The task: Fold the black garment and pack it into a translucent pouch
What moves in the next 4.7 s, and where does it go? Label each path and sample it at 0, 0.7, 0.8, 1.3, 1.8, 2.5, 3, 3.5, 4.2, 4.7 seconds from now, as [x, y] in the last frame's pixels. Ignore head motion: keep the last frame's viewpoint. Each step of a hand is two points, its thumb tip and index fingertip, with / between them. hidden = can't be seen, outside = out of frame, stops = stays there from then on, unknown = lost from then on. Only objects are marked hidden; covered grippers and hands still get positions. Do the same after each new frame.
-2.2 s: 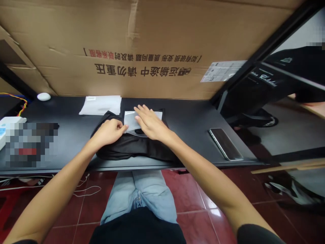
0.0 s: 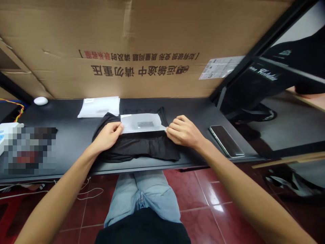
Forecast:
translucent pouch: [142, 123] [180, 99] [183, 103] [186, 104] stops
left hand: [125, 124]/[118, 133] [138, 135]/[138, 126] [136, 137]/[136, 125] [134, 140]/[133, 126] [124, 113]/[122, 107] [120, 112]/[123, 109] [122, 139]/[126, 138] [124, 136]/[130, 124] [104, 159]/[109, 155] [99, 147]/[97, 144]
right hand: [167, 130]/[169, 134] [190, 106]/[179, 93] [191, 108]/[180, 97] [180, 111]/[177, 102] [168, 104]/[168, 98] [163, 110]/[160, 108] [169, 135]/[163, 136] [156, 140]/[149, 126] [174, 159]/[174, 157] [176, 149]/[173, 151]

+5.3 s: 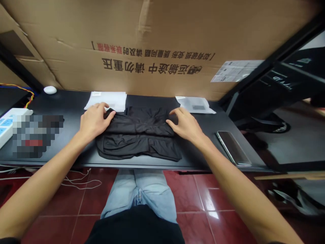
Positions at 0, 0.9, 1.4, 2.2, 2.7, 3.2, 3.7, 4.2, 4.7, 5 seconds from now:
black garment: [139, 125] [134, 126] [144, 126] [144, 127] [146, 126] [156, 131] [154, 128] [156, 131] [158, 131] [158, 133]
left hand: [113, 112]/[108, 108] [98, 120]/[94, 123] [145, 119]/[145, 116] [135, 126]/[125, 129] [143, 119]/[140, 114] [151, 136]/[153, 135] [150, 127]/[141, 129] [159, 119]/[148, 121] [109, 109]/[108, 105] [98, 107]/[98, 106]
right hand: [168, 119]/[169, 114] [125, 148]/[122, 127] [146, 131]/[141, 126] [156, 135]/[146, 131] [146, 142]/[138, 135] [172, 132]/[157, 127] [168, 132]/[157, 131] [161, 134]/[156, 119] [166, 136]/[152, 130] [171, 138]/[151, 127]

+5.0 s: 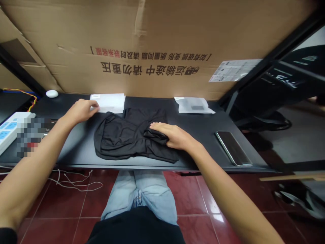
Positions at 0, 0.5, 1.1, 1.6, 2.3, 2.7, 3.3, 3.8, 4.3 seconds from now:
black garment: [157, 134] [149, 146] [150, 129] [148, 130] [144, 132] hidden hidden hidden hidden
translucent pouch: [107, 103] [144, 120] [151, 117] [151, 123] [147, 125] [147, 126] [149, 125] [142, 123] [132, 121]
left hand: [98, 109]/[98, 109] [128, 119]/[128, 123] [134, 122]/[136, 124] [142, 125]/[144, 126] [133, 125]/[128, 125] [130, 127]/[124, 135] [136, 129]/[126, 133] [130, 124]/[118, 133] [112, 113]/[102, 129]
right hand: [170, 139]/[150, 128] [156, 149]/[140, 146] [158, 129]/[144, 117] [151, 128]/[150, 127] [147, 140]/[139, 137] [134, 129]/[137, 114] [131, 136]/[131, 132] [140, 134]/[137, 134] [163, 133]/[159, 133]

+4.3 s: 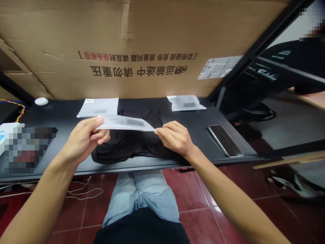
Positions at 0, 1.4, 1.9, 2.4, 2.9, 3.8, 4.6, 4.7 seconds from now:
translucent pouch: [125, 123] [184, 103] stops
left hand: [105, 117]/[96, 134] [138, 134]/[140, 132] [138, 136]/[139, 135] [123, 112]/[123, 109] [119, 112]/[120, 111] [124, 137]/[129, 125] [101, 156]/[105, 154] [100, 152]/[102, 149]
right hand: [157, 132]/[154, 132] [179, 109]/[178, 98] [180, 105]/[178, 97] [151, 109]/[153, 106] [159, 111]/[158, 109] [160, 136]/[151, 126] [174, 154]/[169, 152] [173, 155]/[170, 153]

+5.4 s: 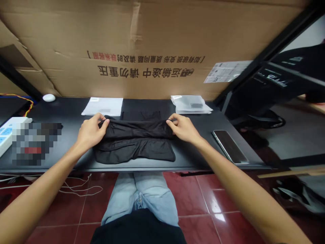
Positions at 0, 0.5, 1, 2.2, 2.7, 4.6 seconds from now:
black garment: [137, 129] [134, 130] [132, 131] [142, 131] [140, 128] [148, 132]
left hand: [108, 121]/[105, 122] [105, 124]/[97, 120] [100, 129]/[95, 128] [143, 129]/[134, 123] [132, 126]/[124, 131] unknown
right hand: [167, 121]/[168, 124] [161, 124]/[160, 115] [139, 147]/[133, 126] [155, 138]/[144, 132] [151, 141]/[144, 133] [154, 139]/[150, 133]

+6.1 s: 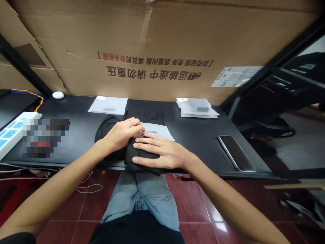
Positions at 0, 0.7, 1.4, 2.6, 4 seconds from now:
black garment: [144, 153] [148, 145] [147, 129] hidden hidden
translucent pouch: [156, 132] [153, 126] [151, 120] [146, 125] [139, 124]
left hand: [138, 131]/[142, 133] [139, 127]/[140, 128] [139, 123]/[141, 124] [132, 130]/[124, 138] [131, 124]/[120, 133]
right hand: [147, 157]/[134, 158] [155, 145]/[140, 143] [153, 126]/[147, 117] [139, 130]/[136, 117] [144, 133]/[144, 137]

